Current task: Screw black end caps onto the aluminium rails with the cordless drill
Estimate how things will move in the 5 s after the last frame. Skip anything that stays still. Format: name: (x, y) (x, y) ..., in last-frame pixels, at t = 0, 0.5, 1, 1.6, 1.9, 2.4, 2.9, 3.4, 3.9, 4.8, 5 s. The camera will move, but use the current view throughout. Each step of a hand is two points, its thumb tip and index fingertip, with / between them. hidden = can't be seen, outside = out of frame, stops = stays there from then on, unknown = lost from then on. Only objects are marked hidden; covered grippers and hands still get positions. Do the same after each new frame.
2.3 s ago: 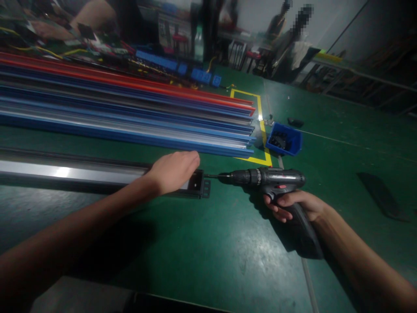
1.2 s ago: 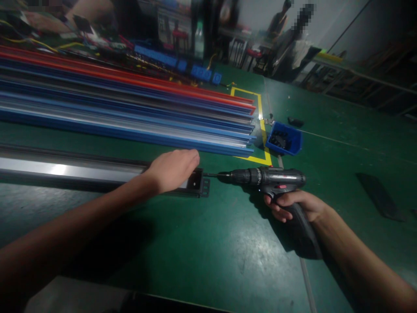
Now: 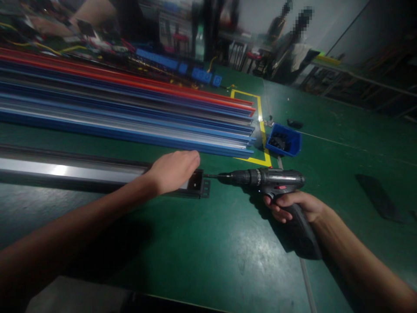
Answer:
left hand: (197, 161)/(195, 167) (201, 158)/(191, 166) (197, 196)/(192, 178) (197, 196)/(191, 178) (197, 196)/(191, 178) (197, 196)/(191, 178) (198, 196)/(191, 178) (197, 196)/(191, 177) (197, 196)/(191, 178) (198, 196)/(206, 167) (198, 196)/(207, 172)

